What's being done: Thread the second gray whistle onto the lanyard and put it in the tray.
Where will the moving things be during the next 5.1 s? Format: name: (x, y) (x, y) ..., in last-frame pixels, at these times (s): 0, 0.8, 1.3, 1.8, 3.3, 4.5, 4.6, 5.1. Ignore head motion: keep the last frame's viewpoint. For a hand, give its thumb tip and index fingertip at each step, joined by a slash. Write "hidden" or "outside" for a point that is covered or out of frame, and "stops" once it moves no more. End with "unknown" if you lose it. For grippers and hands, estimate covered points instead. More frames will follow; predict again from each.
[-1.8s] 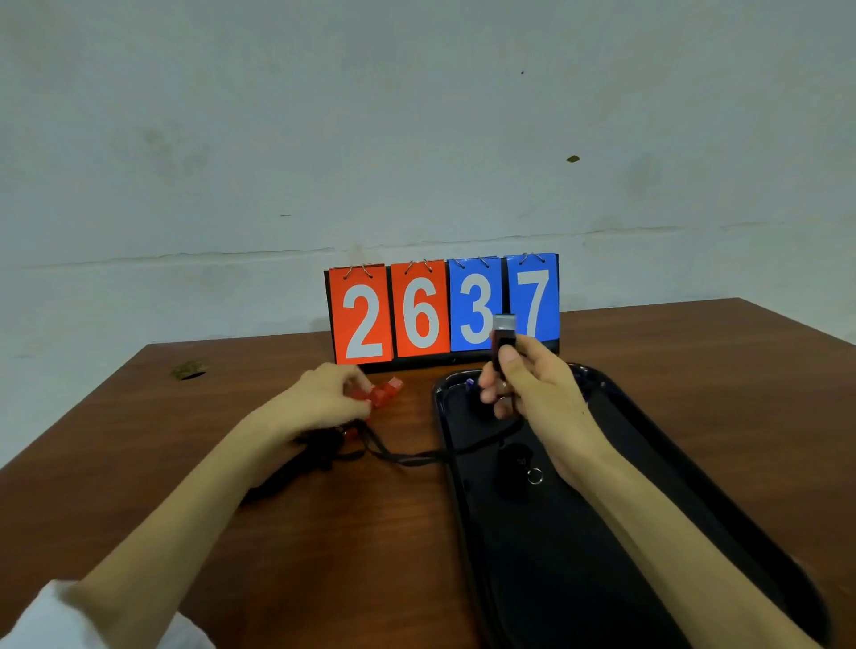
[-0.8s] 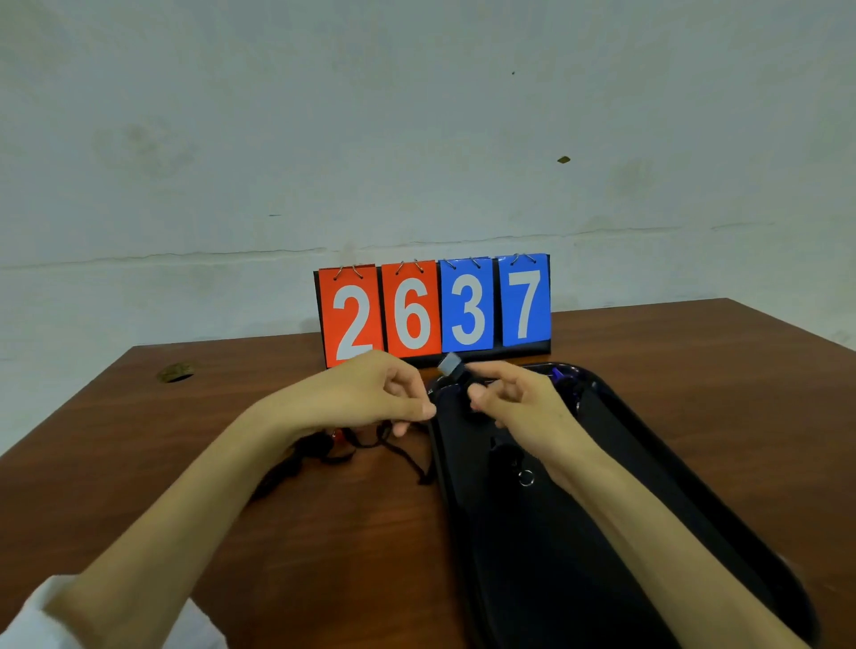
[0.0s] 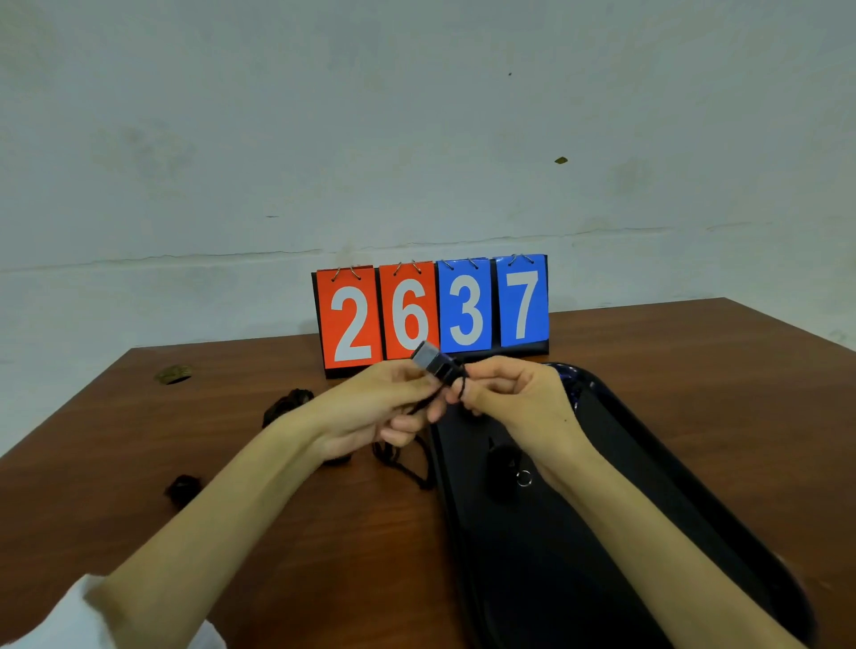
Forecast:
gray whistle with black lanyard: (440, 365) (411, 439) (438, 372) (471, 369) (465, 379) (457, 363) (466, 364) (452, 394)
left hand: (449, 382)/(457, 400) (438, 386)/(428, 396) (431, 366)/(431, 396) (455, 393)/(444, 399) (461, 386)/(449, 421) (443, 374)/(442, 417) (445, 386)/(444, 419) (447, 385)/(440, 386)
right hand: (454, 384)/(450, 372) (431, 443)/(429, 434) (452, 392)/(446, 375) (483, 379)/(489, 366) (479, 389)/(484, 377) (469, 379)/(469, 369) (478, 379)/(479, 365) (453, 406)/(456, 387)

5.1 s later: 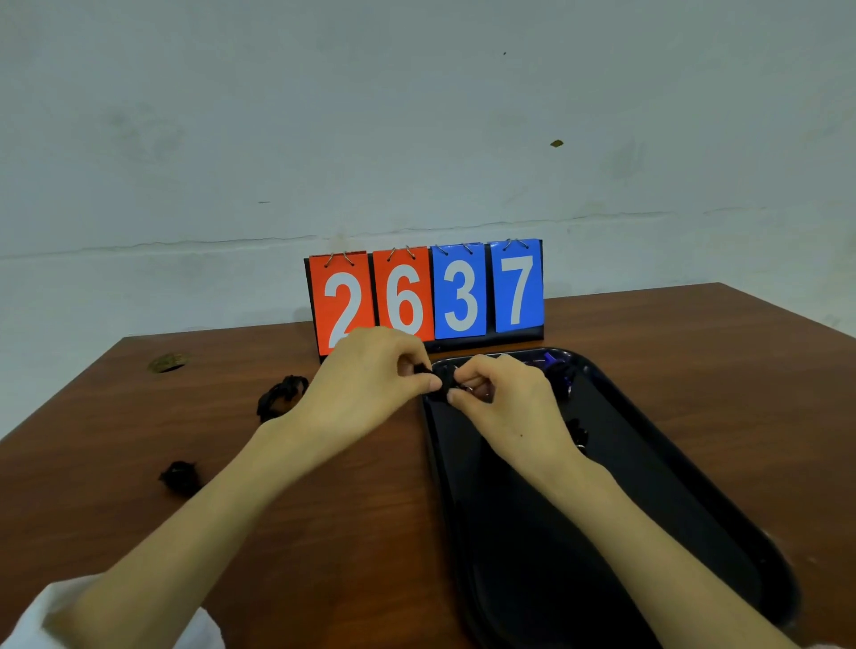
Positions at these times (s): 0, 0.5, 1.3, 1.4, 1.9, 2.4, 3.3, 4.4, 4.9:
gray whistle with black lanyard: (445, 377) (446, 367) (456, 369) (457, 370) (452, 373) (448, 376) (452, 393) (617, 423) (612, 431)
left hand: (441, 369)/(433, 370) (434, 349)/(425, 344) (441, 362)/(449, 355) (447, 363)/(451, 355) (437, 369)/(442, 353) (430, 364)/(427, 340) (442, 384)/(439, 379) (609, 458)/(552, 407) (573, 460)/(540, 382)
right hand: (447, 389)/(449, 371) (450, 379)/(454, 364) (455, 380)/(461, 367) (453, 379)/(460, 370) (444, 389)/(454, 380) (449, 383)/(453, 374) (438, 400)/(443, 385) (614, 429)/(620, 428) (597, 445)/(583, 402)

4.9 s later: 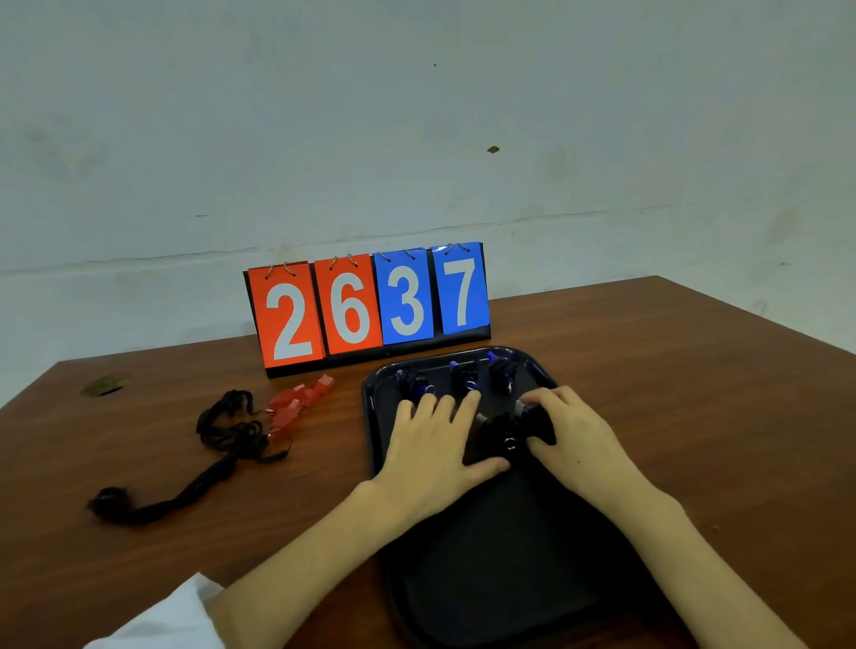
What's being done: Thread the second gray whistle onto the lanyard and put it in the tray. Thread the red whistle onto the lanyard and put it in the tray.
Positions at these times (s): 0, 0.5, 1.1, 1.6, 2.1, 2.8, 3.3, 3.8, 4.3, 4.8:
red whistle with black lanyard: (285, 418) (285, 418) (285, 418) (348, 401) (387, 367) (469, 306) (470, 305) (428, 327) (421, 329) (460, 327)
left hand: (507, 453)/(476, 380) (479, 449)/(457, 379) (296, 413)/(263, 407) (347, 421)/(336, 391) (365, 427)/(357, 438) (248, 393)/(256, 391) (180, 431)/(154, 425) (291, 397)/(295, 393) (413, 343)/(426, 362) (409, 392)/(415, 402)
right hand: (531, 437)/(518, 397) (525, 430)/(508, 385) (471, 425)/(457, 389) (321, 410)/(321, 406) (362, 380)/(357, 366) (455, 301)/(437, 324) (451, 310)/(450, 320) (414, 330)/(399, 341) (420, 337)/(394, 342) (459, 331)/(438, 336)

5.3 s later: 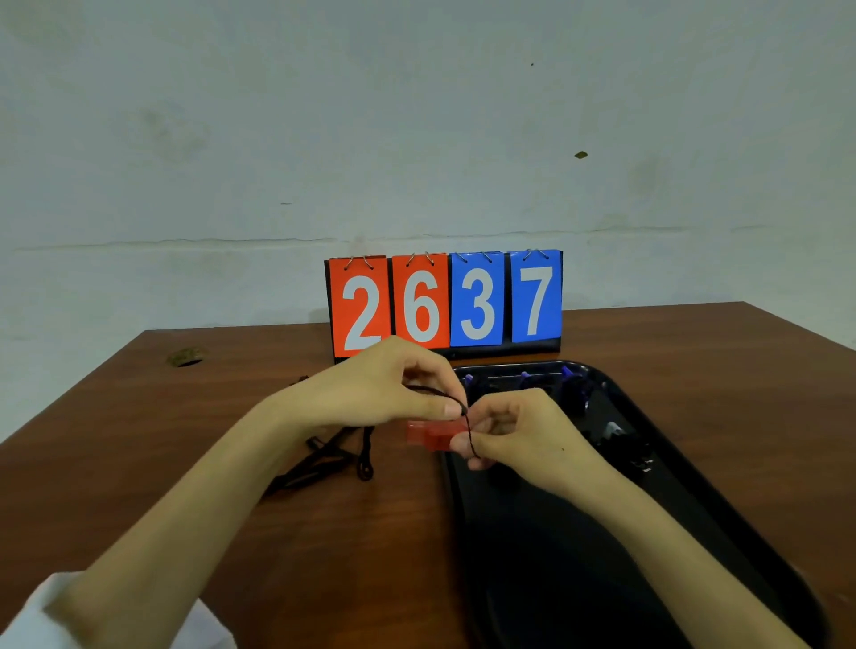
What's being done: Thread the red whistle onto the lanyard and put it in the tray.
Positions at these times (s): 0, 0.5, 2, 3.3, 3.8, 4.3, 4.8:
red whistle with black lanyard: (440, 432) (479, 357) (497, 354) (476, 364) (475, 394) (443, 420) (486, 358)
left hand: (460, 404)/(472, 403) (478, 384)/(481, 401) (486, 377)/(484, 395) (469, 385)/(468, 424) (458, 383)/(439, 392) (464, 376)/(435, 404) (474, 365)/(478, 391)
right hand: (451, 441)/(449, 433) (494, 372)/(484, 369) (507, 370)/(508, 361) (493, 382)/(486, 371) (487, 405)/(485, 400) (461, 429)/(454, 422) (497, 374)/(485, 371)

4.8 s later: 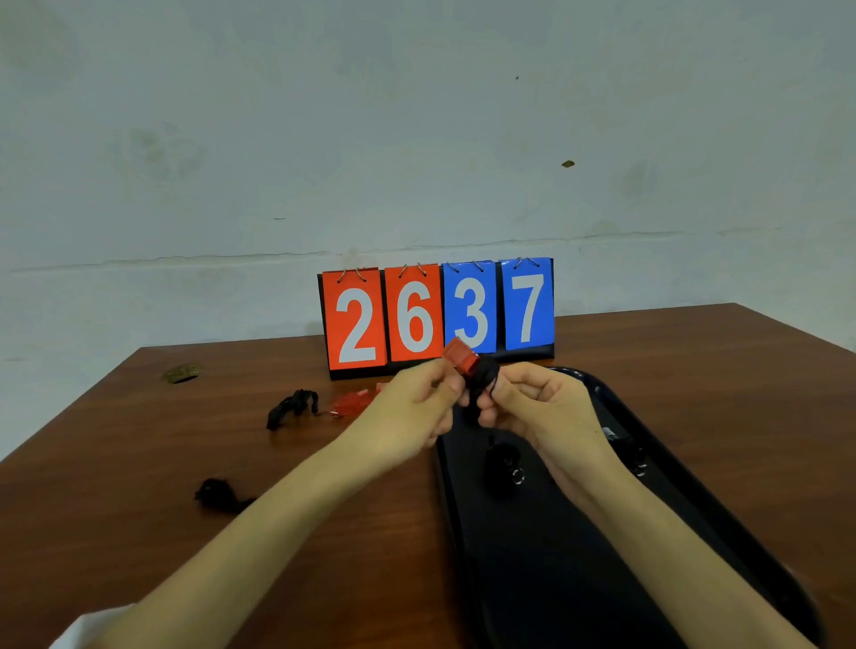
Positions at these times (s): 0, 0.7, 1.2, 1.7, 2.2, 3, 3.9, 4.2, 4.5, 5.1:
red whistle with black lanyard: (476, 368) (447, 425) (457, 408) (471, 400) (465, 406) (455, 429) (470, 395) (471, 390) (472, 400) (462, 408)
left hand: (465, 375)/(470, 401) (463, 399)/(439, 407) (447, 379)/(452, 371) (441, 366)/(458, 359) (455, 389)/(459, 388) (446, 414)/(456, 416) (455, 387)/(460, 378) (460, 383)/(464, 373) (474, 398)/(469, 388) (456, 391)/(461, 398)
right hand: (488, 383)/(476, 380) (453, 431)/(450, 424) (458, 425)/(460, 411) (474, 408)/(480, 398) (466, 414)/(470, 405) (457, 431)/(463, 425) (476, 409)/(483, 402) (473, 408)/(484, 396) (469, 416)/(479, 404) (462, 421)/(470, 415)

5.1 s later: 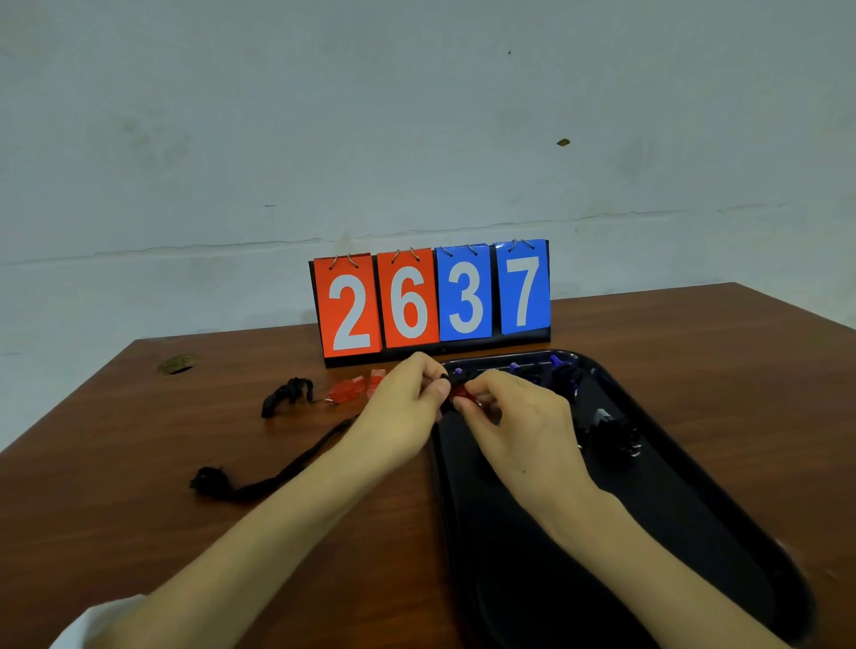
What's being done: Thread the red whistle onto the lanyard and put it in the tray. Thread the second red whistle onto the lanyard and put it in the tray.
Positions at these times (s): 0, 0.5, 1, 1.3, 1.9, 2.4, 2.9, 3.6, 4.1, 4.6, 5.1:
red whistle with black lanyard: (456, 392) (462, 393) (461, 400) (456, 394) (455, 415) (507, 449) (536, 533) stops
red whistle with black lanyard: (376, 380) (376, 380) (376, 380) (376, 380) (376, 380) (376, 380) (376, 380) (366, 390) (370, 359) (471, 265) (531, 296)
left hand: (447, 375)/(453, 382) (452, 379)/(457, 377) (463, 391)/(464, 378) (451, 381)/(438, 349) (451, 390)/(461, 386) (487, 415)/(498, 419) (518, 492)/(540, 494) (336, 421)/(321, 414) (318, 403)/(318, 407) (306, 400)/(309, 399) (267, 438)/(269, 404)
right hand: (454, 405)/(461, 399) (461, 398)/(466, 393) (456, 403)/(462, 398) (455, 403)/(461, 398) (441, 422)/(445, 414) (510, 453)/(513, 451) (533, 534)/(555, 566) (367, 384)/(380, 395) (369, 361)/(377, 362) (472, 266)/(461, 271) (526, 288)/(531, 301)

